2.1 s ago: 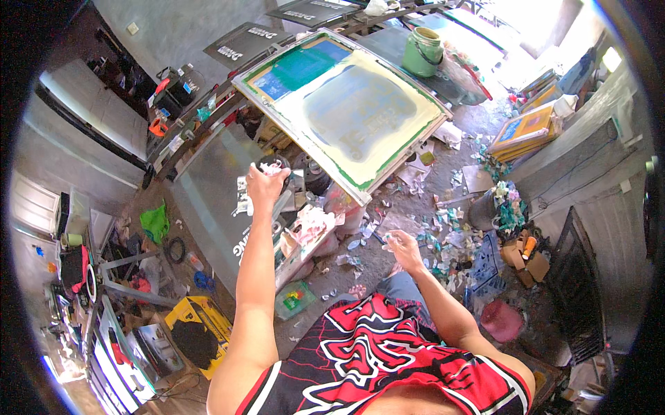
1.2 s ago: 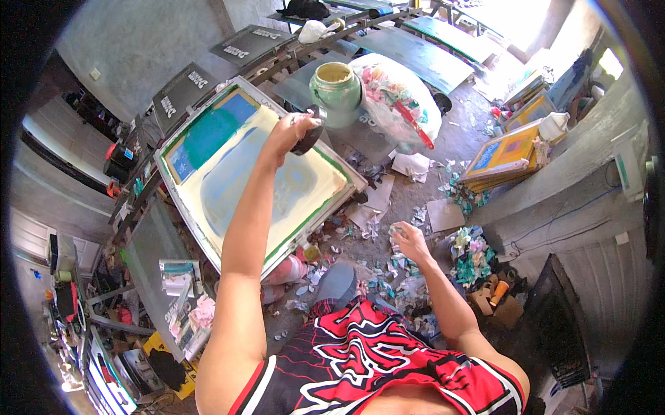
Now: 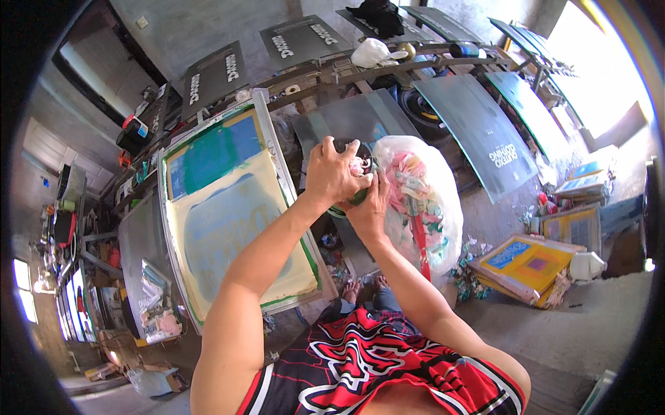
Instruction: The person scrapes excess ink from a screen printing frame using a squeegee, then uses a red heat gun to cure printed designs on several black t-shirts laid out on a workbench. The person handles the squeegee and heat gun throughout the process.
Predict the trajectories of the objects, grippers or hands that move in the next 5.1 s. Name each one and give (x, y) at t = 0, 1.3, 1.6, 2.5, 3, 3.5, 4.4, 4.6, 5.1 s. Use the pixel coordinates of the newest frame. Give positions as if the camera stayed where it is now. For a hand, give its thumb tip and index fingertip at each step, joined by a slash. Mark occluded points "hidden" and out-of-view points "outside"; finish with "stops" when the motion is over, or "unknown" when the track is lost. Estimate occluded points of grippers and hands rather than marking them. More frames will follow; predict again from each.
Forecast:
black jar lid with pink rag: (356, 166) (344, 160) (346, 161) (341, 165) (341, 165) (341, 165) (341, 165) (341, 165) hidden
left hand: (367, 175)/(356, 143) (369, 176)/(346, 132) (364, 181)/(352, 134) (255, 393)/(235, 377) outside/(200, 409) (211, 402)/(196, 392) (214, 393)/(196, 388) (203, 379)/(196, 382) (155, 380)/(155, 381)
right hand: (339, 200)/(375, 171) (335, 199)/(368, 167) (335, 199)/(369, 165) (271, 400)/(239, 384) (213, 414)/(200, 402) (213, 399)/(200, 387) (192, 381)/(203, 387) (160, 366)/(172, 381) (140, 373)/(144, 375)

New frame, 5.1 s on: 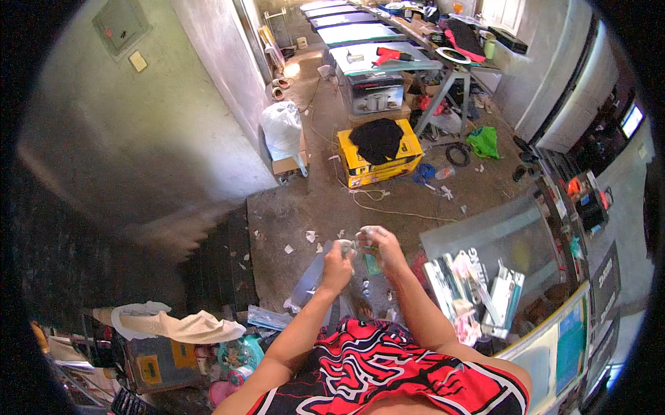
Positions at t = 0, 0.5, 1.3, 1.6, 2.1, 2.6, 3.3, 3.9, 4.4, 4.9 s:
red heat gun: (389, 54) (389, 54) (389, 54) (389, 54) (395, 61) (369, 27) (325, 8) (326, 4) (317, 3) (316, 6)
cream power strip: (355, 57) (355, 57) (355, 57) (355, 57) (358, 60) (326, 31) (295, 19) (302, 16) (297, 15) (302, 21)
left hand: (352, 250)/(349, 247) (295, 143)/(297, 146) (307, 76)/(313, 76) (333, 66)/(333, 69) (345, 67)/(344, 67) (316, 37)/(316, 39) (293, 24)/(292, 25) (298, 18)/(297, 16) (302, 14)/(304, 13) (307, 22)/(311, 23)
right hand: (368, 230)/(360, 231) (305, 147)/(295, 152) (308, 67)/(306, 65) (363, 62)/(365, 64) (387, 70)/(400, 71) (360, 36)/(368, 35) (322, 13)/(325, 15) (325, 7)/(327, 10) (315, 8)/(316, 11) (314, 11)/(315, 14)

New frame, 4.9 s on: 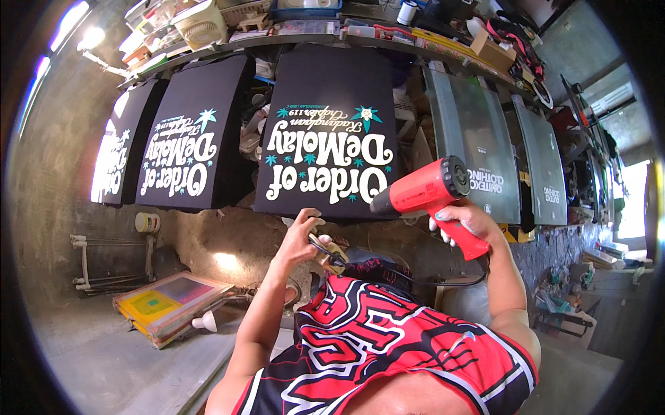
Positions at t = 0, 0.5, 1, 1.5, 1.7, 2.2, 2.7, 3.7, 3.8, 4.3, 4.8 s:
red heat gun: (426, 189) (452, 162) (414, 180) (374, 150) (312, 179) (282, 145) (276, 163) (337, 171) (341, 166) (383, 145) (397, 177)
cream power strip: (332, 257) (357, 240) (350, 236) (302, 238) (279, 238) (261, 229) (269, 232) (300, 246) (301, 246) (313, 242) (325, 237)
left hand: (328, 239)/(322, 222) (338, 239)/(336, 225) (331, 237)/(326, 214) (295, 233)/(274, 195) (277, 231)/(257, 192) (265, 215)/(256, 182) (271, 222)/(260, 189) (301, 238)/(281, 200) (301, 238)/(281, 200) (315, 234)/(299, 195) (327, 231)/(314, 192)
right hand: (443, 211)/(434, 210) (453, 200)/(446, 199) (427, 208)/(420, 207) (381, 194)/(375, 189) (340, 211)/(337, 207) (305, 188)/(307, 192) (305, 195)/(305, 196) (359, 202)/(355, 202) (362, 196)/(359, 194) (389, 184)/(384, 185) (411, 206)/(406, 209)

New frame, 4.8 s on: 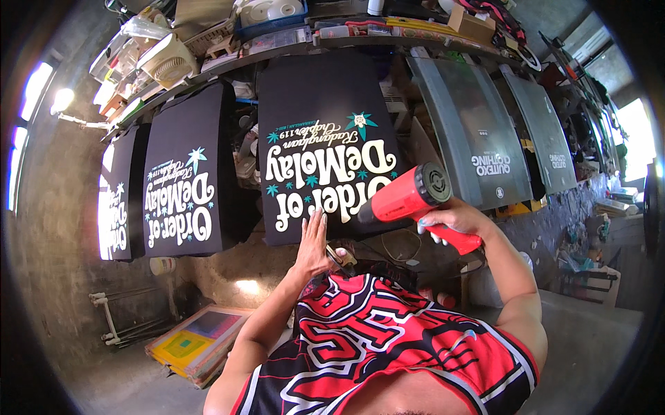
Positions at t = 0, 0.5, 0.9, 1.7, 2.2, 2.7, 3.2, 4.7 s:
red heat gun: (408, 195) (444, 187) (426, 158) (389, 142) (357, 139) (311, 149) (292, 126) (352, 93)
cream power strip: (344, 259) (353, 253) (351, 253) (337, 254) (323, 255) (295, 256) (294, 252) (299, 254)
left hand: (345, 250)/(323, 213) (354, 249)/(334, 210) (352, 249)/(329, 208) (334, 246)/(299, 212) (312, 246)/(276, 220) (285, 246)/(254, 219) (290, 238)/(264, 207) (291, 246)/(268, 218)
right hand: (426, 217)/(422, 218) (456, 221)/(450, 218) (439, 179)/(435, 180) (402, 170)/(394, 169) (370, 162)/(364, 162) (327, 165)/(323, 166) (301, 153)/(303, 158) (354, 116)/(352, 119)

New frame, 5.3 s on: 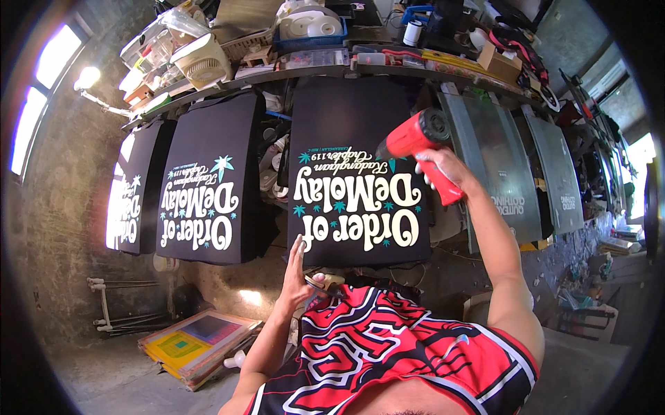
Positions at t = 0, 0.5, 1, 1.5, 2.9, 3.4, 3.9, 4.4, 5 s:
red heat gun: (416, 135) (430, 131) (406, 171) (399, 168) (454, 163) (452, 219) (458, 225) (428, 203) (374, 217)
cream power strip: (330, 281) (336, 281) (342, 281) (347, 275) (359, 278) (362, 278) (362, 277) (347, 277) (326, 275)
right hand: (420, 157)/(414, 160) (433, 149)/(428, 155) (420, 189)/(413, 191) (412, 197)/(403, 196) (455, 191)/(450, 195) (466, 240)/(458, 241) (466, 256)/(461, 253) (431, 238)/(423, 233) (385, 250)/(380, 242)

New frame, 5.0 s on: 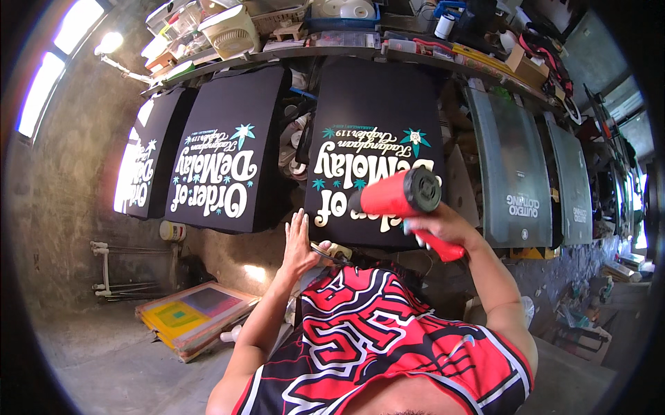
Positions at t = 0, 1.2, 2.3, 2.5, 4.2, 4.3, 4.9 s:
red heat gun: (398, 195) (352, 132) (221, 194) (224, 165) (211, 187) (209, 178) (173, 203)
cream power strip: (339, 253) (324, 255) (224, 259) (222, 253) (203, 240) (199, 240) (171, 236)
left hand: (330, 244)/(304, 214) (313, 245)/(291, 216) (217, 247)/(202, 227) (215, 242)/(200, 222) (190, 232)/(186, 218) (183, 230)/(181, 217) (162, 224)/(164, 209)
right hand: (407, 229)/(401, 221) (362, 153)/(361, 158) (229, 219)/(235, 212) (224, 196)/(232, 194) (213, 211)/(220, 205) (210, 202)/(217, 197) (171, 225)/(178, 219)

